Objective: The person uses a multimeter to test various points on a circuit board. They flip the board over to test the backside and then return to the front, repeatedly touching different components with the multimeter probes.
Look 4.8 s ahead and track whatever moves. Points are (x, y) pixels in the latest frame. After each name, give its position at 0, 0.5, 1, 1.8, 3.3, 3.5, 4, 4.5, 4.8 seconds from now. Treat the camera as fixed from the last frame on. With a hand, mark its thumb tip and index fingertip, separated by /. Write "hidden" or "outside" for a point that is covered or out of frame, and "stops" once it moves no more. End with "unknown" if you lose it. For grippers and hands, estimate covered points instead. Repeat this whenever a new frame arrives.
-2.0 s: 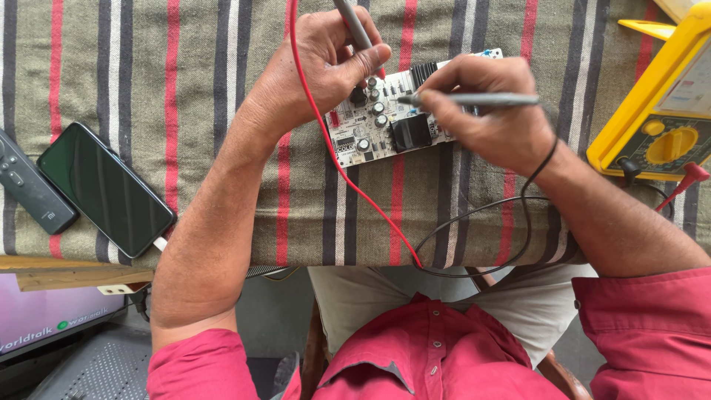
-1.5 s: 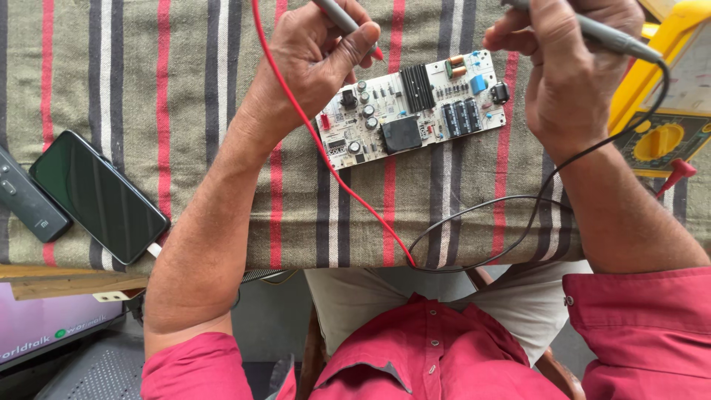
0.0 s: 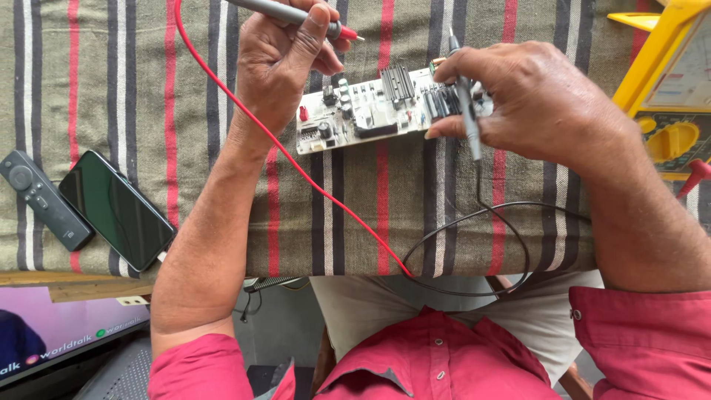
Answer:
circuit board: (393, 104) (394, 108) (388, 71) (381, 28) (374, 57) stops
multimeter probe with red lead: (293, 16) (289, 14) (203, 2) (208, 2) outside (329, 9) (347, 25) (351, 30) (352, 33)
multimeter probe with black lead: (465, 100) (455, 105) (475, 68) outside (523, 14) (531, 36) (496, 72) (483, 76) (480, 76)
left hand: (318, 22)/(334, 22) (320, 23)/(332, 18) outside outside outside (372, 19)/(376, 22) (387, 35)/(385, 44) (391, 40)/(386, 47) (390, 45)/(388, 51)
right hand: (435, 133)/(441, 70) (429, 144)/(438, 81) (434, 75)/(448, 46) outside outside (497, 11)/outside (461, 65)/(456, 56) (446, 69)/(441, 59) (445, 70)/(441, 62)

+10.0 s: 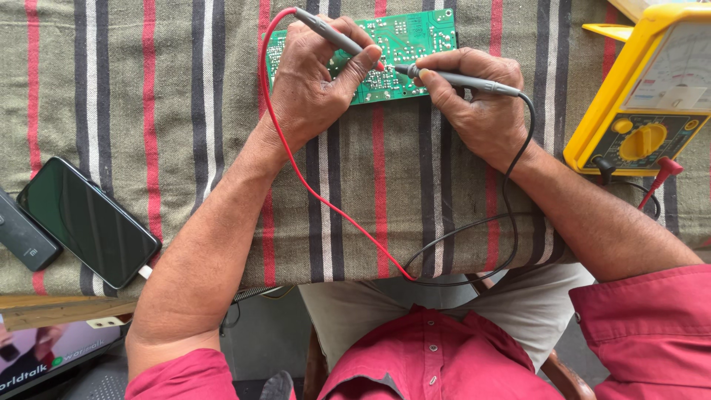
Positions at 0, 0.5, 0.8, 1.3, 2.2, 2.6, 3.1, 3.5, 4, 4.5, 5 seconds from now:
multimeter probe with red lead: (339, 39) (340, 43) (337, 45) (334, 47) (339, 43) (337, 47) (338, 50) stops

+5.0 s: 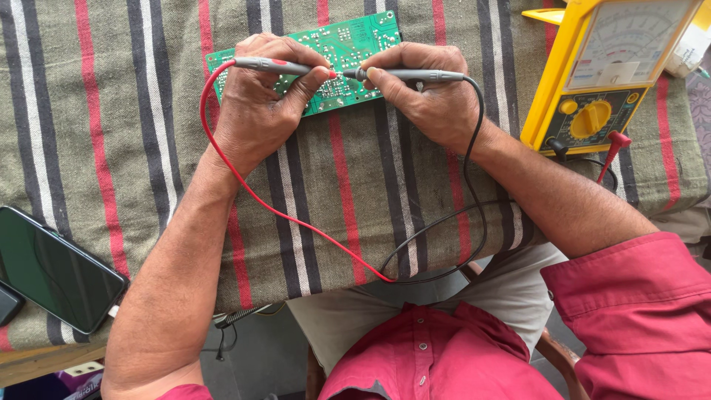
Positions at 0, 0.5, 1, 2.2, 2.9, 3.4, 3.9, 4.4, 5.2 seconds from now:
multimeter probe with black lead: (404, 74) (404, 75) (405, 75) (422, 73) (416, 74) (412, 75) (413, 74) (411, 76) (418, 75)
right hand: (373, 75)/(366, 68) (373, 76)/(366, 69) (375, 76)/(368, 69) (390, 69)/(385, 71) (384, 70)/(376, 71) (380, 73)/(371, 70) (380, 71)/(373, 69) (377, 72)/(371, 69) (384, 68)/(376, 69)

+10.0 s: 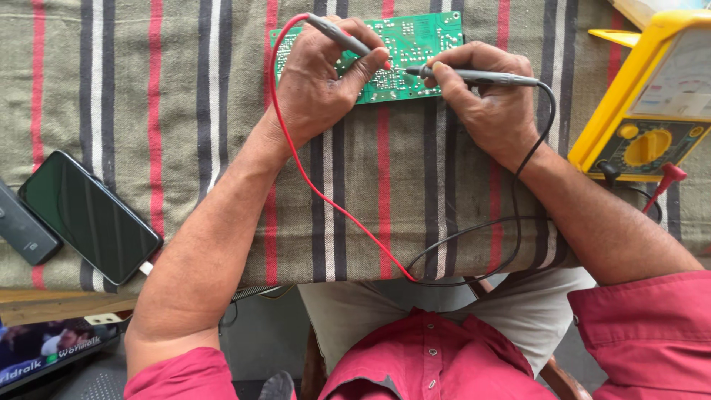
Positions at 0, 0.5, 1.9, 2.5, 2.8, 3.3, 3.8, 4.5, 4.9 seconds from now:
multimeter probe with red lead: (349, 41) (352, 40) (353, 39) (351, 39) (351, 39) (343, 42) (343, 44) (340, 34) (206, 2)
multimeter probe with black lead: (472, 76) (474, 75) (474, 76) (474, 75) (474, 75) (469, 78) (469, 80) (517, 59) (518, 40)
left hand: (388, 56)/(382, 57) (387, 57)/(384, 60) (390, 58)/(385, 59) (389, 57)/(384, 59) (388, 56)/(385, 60) (384, 57)/(379, 61) (385, 59)/(380, 61) (383, 47)/(383, 51) outside
right hand: (440, 66)/(433, 66) (441, 65)/(435, 65) (441, 66)/(435, 65) (441, 67)/(435, 65) (441, 65)/(435, 63) (436, 69)/(431, 66) (435, 71)/(432, 68) (482, 32)/(474, 21) (498, 28)/(502, 1)

